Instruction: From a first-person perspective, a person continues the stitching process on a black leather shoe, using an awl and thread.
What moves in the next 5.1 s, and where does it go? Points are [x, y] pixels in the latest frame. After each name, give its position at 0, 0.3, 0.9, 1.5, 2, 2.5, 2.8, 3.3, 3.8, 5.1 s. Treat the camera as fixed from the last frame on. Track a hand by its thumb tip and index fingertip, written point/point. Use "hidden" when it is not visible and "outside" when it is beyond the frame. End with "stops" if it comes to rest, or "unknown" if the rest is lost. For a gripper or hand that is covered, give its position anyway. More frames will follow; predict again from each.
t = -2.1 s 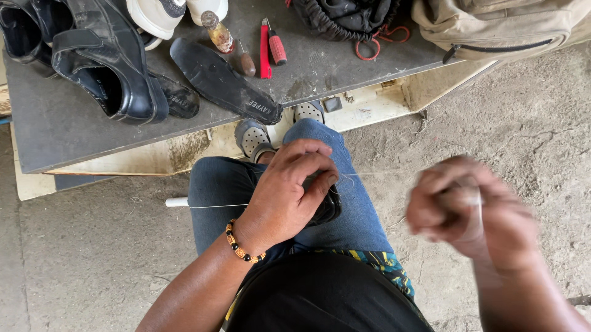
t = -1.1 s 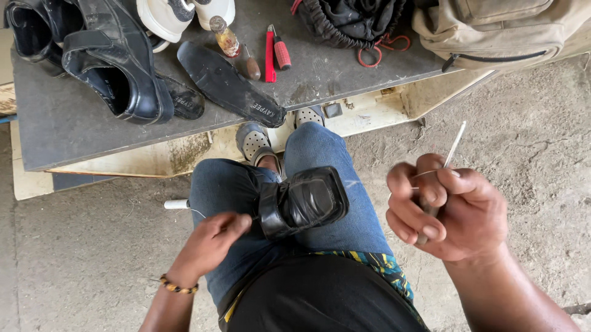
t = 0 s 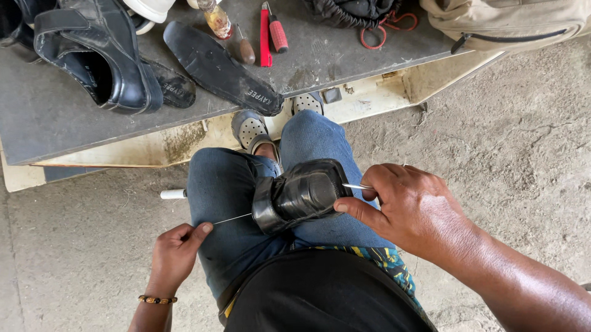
black leather strap shoe: [301, 196] [300, 198] [293, 193] [294, 193] [294, 195] [326, 186] [336, 185] [329, 186] [325, 185] [336, 185]
stitching awl: [360, 187] [418, 162] [394, 178] [366, 178] [366, 180] [367, 188] [368, 188] [390, 195] [383, 194] [373, 177]
white stitching thread: [233, 219] [226, 220] [351, 153] [214, 200] stops
left hand: [209, 230]/[182, 254] [198, 221]/[197, 220] [325, 198]/[335, 134] [311, 177]/[327, 137] [312, 181]/[329, 140] [341, 195]/[350, 152] [353, 196]/[355, 153] [364, 199]/[361, 158] [362, 198]/[357, 156] [365, 212]/[366, 144]
right hand: [341, 211]/[374, 202] [388, 181]/[385, 174] [393, 197]/[373, 186] [364, 193]/[348, 170] [364, 193]/[344, 174] [400, 209]/[364, 183] [402, 204]/[369, 187] [401, 197]/[367, 198] [389, 198]/[363, 198] [370, 189]/[396, 185]

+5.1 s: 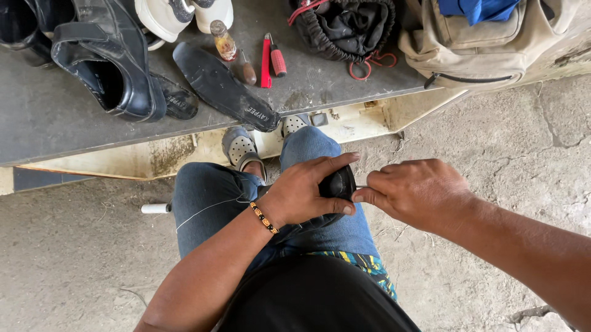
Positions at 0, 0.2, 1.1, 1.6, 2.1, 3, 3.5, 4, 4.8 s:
black leather strap shoe: [328, 196] [329, 196] [328, 196] [307, 200] [303, 201] [303, 198] [309, 202] stops
stitching awl: [363, 187] [366, 187] [370, 195] [385, 176] [384, 172] [383, 172] [381, 176] [376, 179] [372, 183]
white stitching thread: [207, 208] [207, 208] [207, 208] [251, 221] [241, 236] [254, 221] [187, 248] [189, 246] [196, 244]
left hand: [356, 219]/[357, 157] [354, 218]/[357, 159] [353, 203]/[360, 167] [248, 238]/[248, 221] [206, 251]/[217, 247] [245, 233]/[257, 230] [280, 200]/[298, 214] [301, 214]/[307, 217] [303, 213]/[311, 208]
right hand: [360, 198]/[383, 196] [362, 200]/[388, 197] [368, 204]/[379, 207] [376, 192]/[369, 183] [373, 188]/[367, 182] [372, 186]/[367, 182] [369, 190]/[365, 189] [370, 191]/[371, 197] [369, 191]/[373, 203]

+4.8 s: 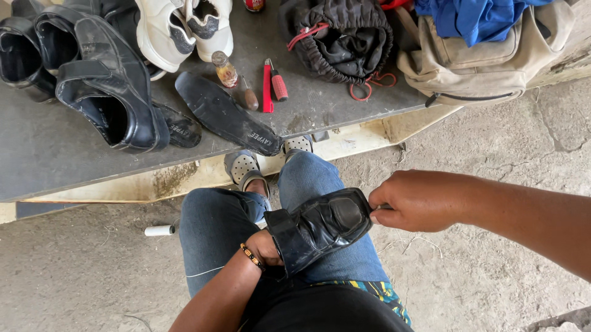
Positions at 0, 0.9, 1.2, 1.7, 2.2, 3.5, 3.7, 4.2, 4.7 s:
black leather strap shoe: [317, 228] [315, 224] [308, 224] [305, 226] [307, 227] [334, 232] stops
stitching awl: [380, 207] [372, 202] [360, 205] [374, 195] [459, 191] [369, 213] [392, 214] [447, 204] [407, 207]
white stitching thread: [203, 272] [200, 274] [204, 274] [208, 272] [382, 198] [255, 235] [253, 236] [259, 252] [413, 210]
left hand: [310, 235]/[318, 229] [308, 230]/[316, 222] [305, 231]/[313, 223] [290, 220]/[312, 219] [283, 233]/[293, 229] [226, 237]/[226, 220] [238, 244]/[240, 225] [238, 251]/[238, 234] [329, 236]/[332, 205]
right hand: [378, 217]/[382, 227] [372, 209]/[377, 214] [362, 212]/[376, 202] [353, 215]/[405, 202] [456, 203]/[440, 231] [378, 223]/[364, 215] [392, 227]/[380, 225] [435, 219]/[427, 184] [390, 225]/[380, 225]

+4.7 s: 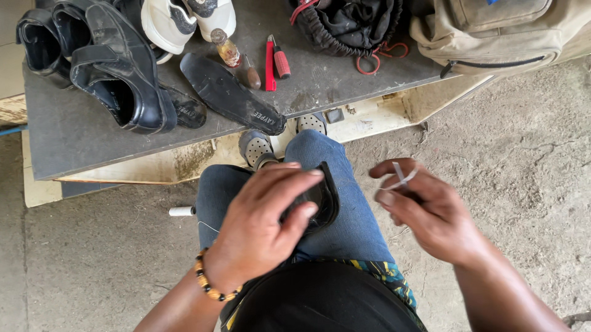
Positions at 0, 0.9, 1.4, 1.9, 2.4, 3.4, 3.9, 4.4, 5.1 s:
black leather strap shoe: [316, 203] [320, 209] [320, 209] [322, 212] [315, 212] [299, 208] [299, 206] [301, 207] [268, 214]
stitching awl: [404, 184] [372, 199] [369, 174] [544, 199] [380, 165] [360, 185] [360, 187] [430, 182] [435, 186]
white stitching thread: [395, 183] [328, 167] [338, 174] [186, 231] [189, 231] [246, 237] [232, 235] [217, 237] [324, 164]
left hand: [315, 211]/[319, 180] [335, 171]/[335, 170] [344, 179]/[344, 180] [340, 181]/[342, 181] [327, 179]/[332, 158] [249, 245]/[256, 238] [219, 251]/[192, 273] [201, 232]/[198, 225] [287, 193]/[293, 130]
right hand: [385, 203]/[376, 204] [371, 208]/[355, 199] [384, 187]/[372, 176] [536, 206]/[549, 139] [365, 178]/[355, 180] [334, 213]/[371, 197] [337, 208]/[370, 202] [410, 170]/[400, 180] [412, 184]/[407, 193]

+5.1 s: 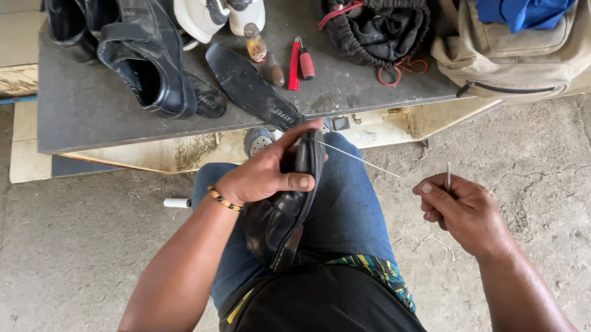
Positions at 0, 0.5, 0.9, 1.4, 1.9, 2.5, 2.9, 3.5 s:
black leather strap shoe: [284, 207] [303, 205] [306, 200] [306, 201] [310, 200] [332, 206] [338, 209] [331, 215]
stitching awl: [447, 196] [410, 188] [388, 178] [385, 180] [374, 170] [372, 181] [372, 184] [366, 180]
left hand: [314, 187]/[322, 127] [343, 174]/[356, 143] [338, 167]/[354, 140] [339, 169]/[355, 142] [343, 166]/[359, 143] [365, 178]/[368, 150] [367, 184]/[367, 153] [359, 181]/[360, 155]
right hand: [425, 192]/[418, 200] [399, 197]/[388, 181] [385, 190]/[370, 168] [382, 190]/[366, 172] [392, 185]/[366, 167] [406, 195]/[375, 184] [403, 194]/[373, 189] [391, 192]/[365, 185]

